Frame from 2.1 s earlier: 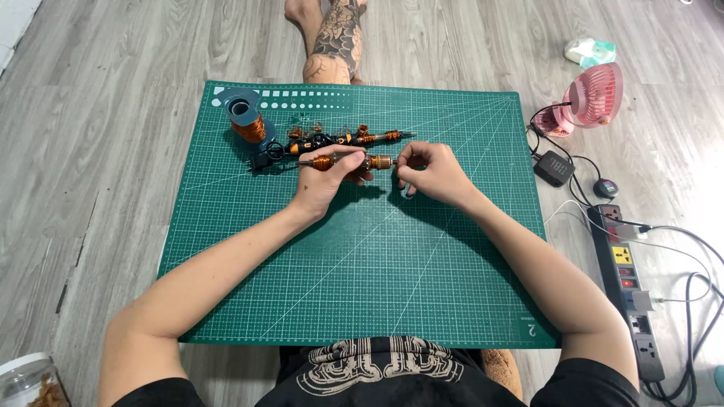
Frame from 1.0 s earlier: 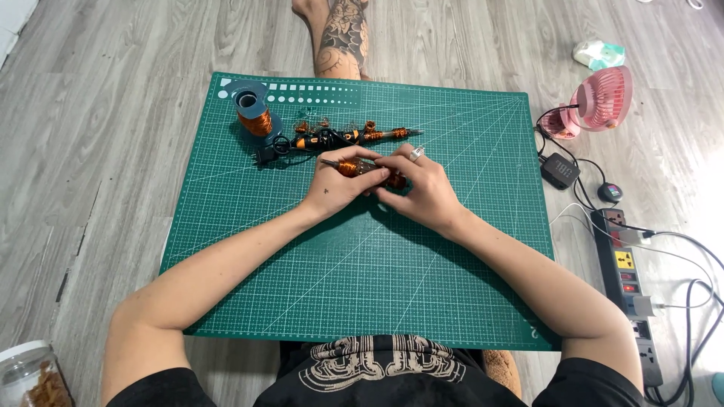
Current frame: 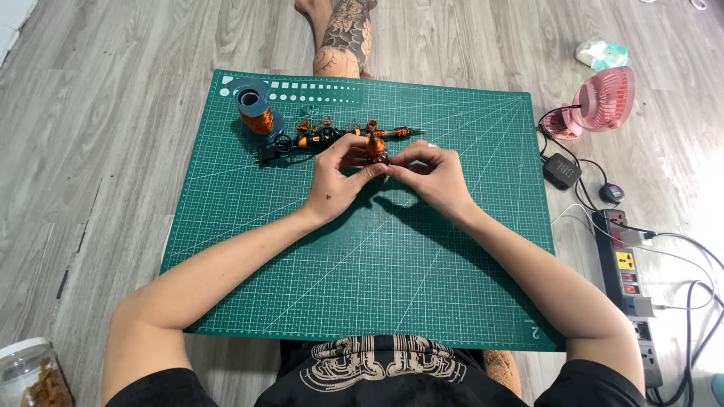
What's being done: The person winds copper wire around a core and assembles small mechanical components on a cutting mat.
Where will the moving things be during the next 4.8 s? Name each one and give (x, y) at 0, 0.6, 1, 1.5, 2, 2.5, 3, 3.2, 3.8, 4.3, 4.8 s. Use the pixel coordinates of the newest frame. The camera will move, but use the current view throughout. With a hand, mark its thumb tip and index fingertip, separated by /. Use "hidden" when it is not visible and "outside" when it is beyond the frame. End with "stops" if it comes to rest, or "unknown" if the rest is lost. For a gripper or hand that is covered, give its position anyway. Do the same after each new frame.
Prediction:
copper-wound motor armature: (378, 157) (370, 150) (380, 158) (378, 160) (382, 164) (381, 164) (384, 171) stops
left hand: (388, 163)/(380, 146) (379, 153)/(372, 140) (383, 162)/(387, 145) (377, 158)/(385, 146) (377, 163)/(392, 148) (387, 169)/(388, 151) (400, 186)/(385, 168) (393, 194)/(390, 165) (366, 183)/(384, 151) (387, 191)/(379, 162) (383, 184)/(386, 143)
right hand: (390, 172)/(392, 162) (403, 161)/(401, 164) (442, 141)/(434, 166) (411, 157)/(405, 166) (414, 151)/(408, 154) (406, 162)/(397, 159) (388, 179)/(395, 162) (390, 180)/(391, 163) (389, 169)/(392, 159) (388, 176)/(391, 160) (393, 168)/(390, 158)

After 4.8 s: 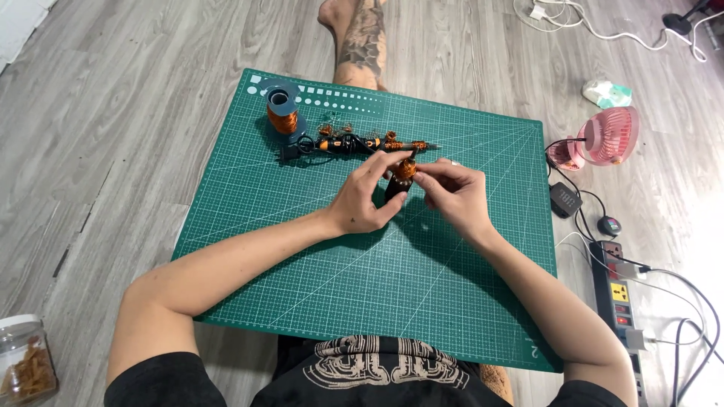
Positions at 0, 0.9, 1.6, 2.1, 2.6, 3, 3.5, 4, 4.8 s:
left hand: (405, 192)/(413, 153) (407, 193)/(416, 162) (404, 191)/(417, 165) (393, 187)/(409, 160) (409, 189)/(408, 158) (407, 190)/(415, 168) (408, 191)/(400, 176) (406, 192)/(410, 178) (419, 201)/(408, 178)

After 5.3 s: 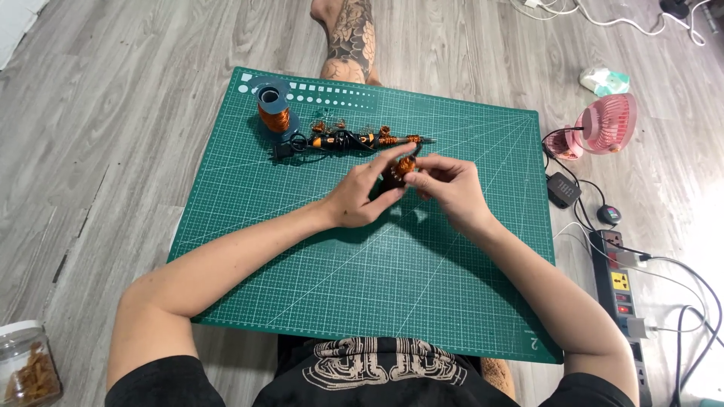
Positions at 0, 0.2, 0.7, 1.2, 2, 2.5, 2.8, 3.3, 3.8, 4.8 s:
copper-wound motor armature: (399, 172) (398, 170) (391, 181) (393, 166) (403, 172) (399, 177) (407, 176) (401, 166) (401, 166) (376, 151)
left hand: (399, 187)/(414, 142) (407, 186)/(411, 141) (397, 194)/(412, 158) (405, 182)/(401, 147) (398, 189)/(413, 141) (413, 188)/(407, 152) (403, 189)/(420, 145) (406, 179)/(409, 134) (400, 176)/(410, 151) (388, 155)/(373, 140)
right hand: (402, 177)/(405, 164) (406, 172)/(408, 160) (397, 185)/(403, 170) (411, 173)/(407, 159) (408, 176)/(406, 160) (404, 183)/(407, 171) (410, 177)/(411, 165) (415, 170)/(412, 153) (415, 167)/(409, 154) (397, 187)/(397, 178)

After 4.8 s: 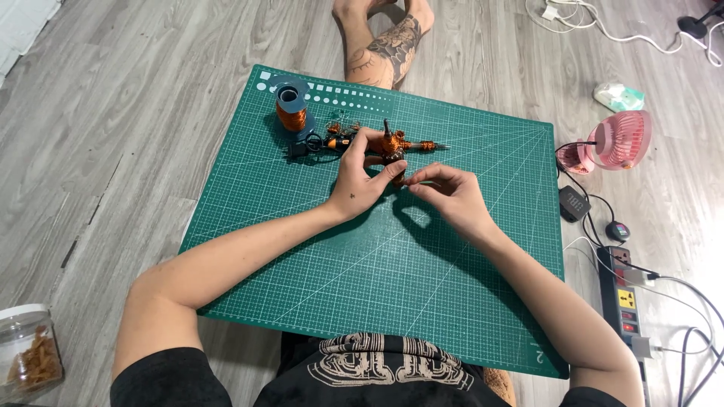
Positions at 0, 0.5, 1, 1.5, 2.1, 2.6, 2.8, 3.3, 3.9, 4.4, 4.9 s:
copper-wound motor armature: (393, 154) (393, 159) (395, 151) (384, 146) (389, 147) (385, 138) (390, 141) (372, 124) (373, 134) (365, 118) (364, 120)
left hand: (405, 158)/(390, 143) (407, 164)/(389, 148) (412, 155)/(389, 139) (401, 148)/(368, 137) (402, 145)/(377, 131) (396, 139)/(373, 127) (397, 140)/(376, 130) (368, 109)/(352, 111) (379, 115)/(366, 111) (361, 98)/(351, 98) (359, 96)/(354, 102)
right hand: (411, 190)/(411, 181) (415, 184)/(417, 181) (405, 192)/(412, 184) (406, 180)/(419, 170) (428, 172)/(427, 165) (418, 197)/(410, 189) (419, 195)/(417, 185) (429, 196)/(423, 200) (460, 163)/(461, 182) (420, 198)/(421, 198) (447, 177)/(450, 189)

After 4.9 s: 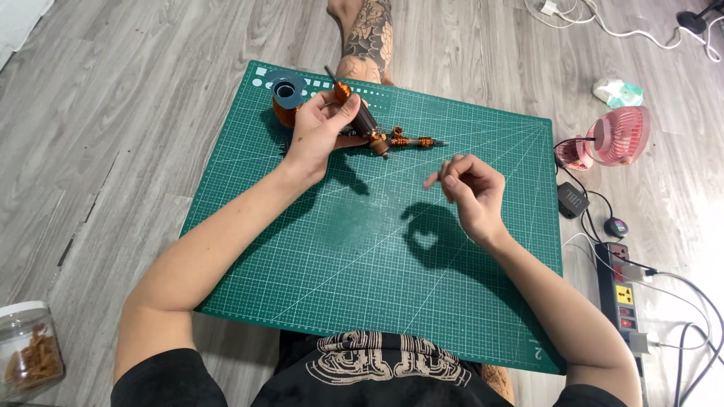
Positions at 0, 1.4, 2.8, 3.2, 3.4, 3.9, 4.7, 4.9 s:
copper-wound motor armature: (361, 118) (361, 113) (344, 94) (361, 118) stops
left hand: (356, 94)/(351, 100) (342, 94)/(341, 98) (326, 79)/(336, 79) (347, 92)/(354, 89) (356, 97)/(360, 92) (371, 111)/(361, 88) stops
right hand: (444, 174)/(448, 187) (416, 187)/(429, 184) (411, 201)/(413, 144) (401, 220)/(389, 182) (432, 173)/(430, 157) (459, 158)/(463, 160) (453, 164)/(469, 130) (447, 164)/(477, 116)

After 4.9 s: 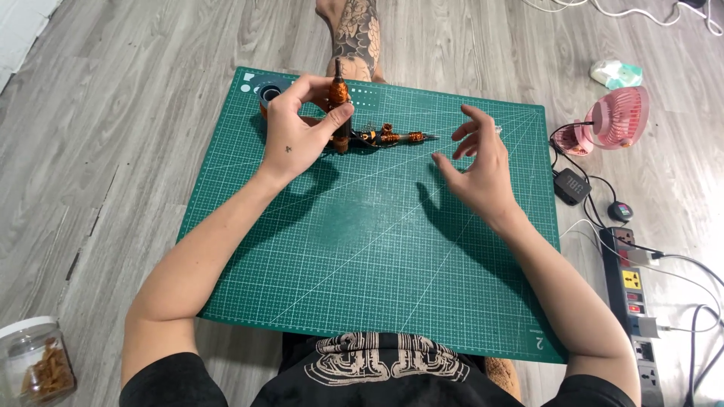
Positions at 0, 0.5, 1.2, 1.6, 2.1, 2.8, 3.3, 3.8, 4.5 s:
copper-wound motor armature: (340, 113) (361, 133) (374, 147) (364, 138) (351, 117) (340, 112) (325, 101) (321, 98) (345, 117)
left hand: (354, 108)/(342, 84) (374, 126)/(367, 110) (386, 145)/(381, 124) (363, 115)/(367, 114) (353, 105)/(342, 97) (354, 103)/(340, 87) (306, 80)/(314, 76) (288, 76)/(325, 80) (360, 109)/(350, 95)
right hand: (437, 157)/(463, 107) (399, 182)/(391, 173) (390, 196)/(381, 188) (413, 184)/(398, 185) (407, 215)/(382, 217) (451, 168)/(438, 174) (428, 200)/(411, 207) (426, 205)/(409, 209) (445, 189)/(413, 155)

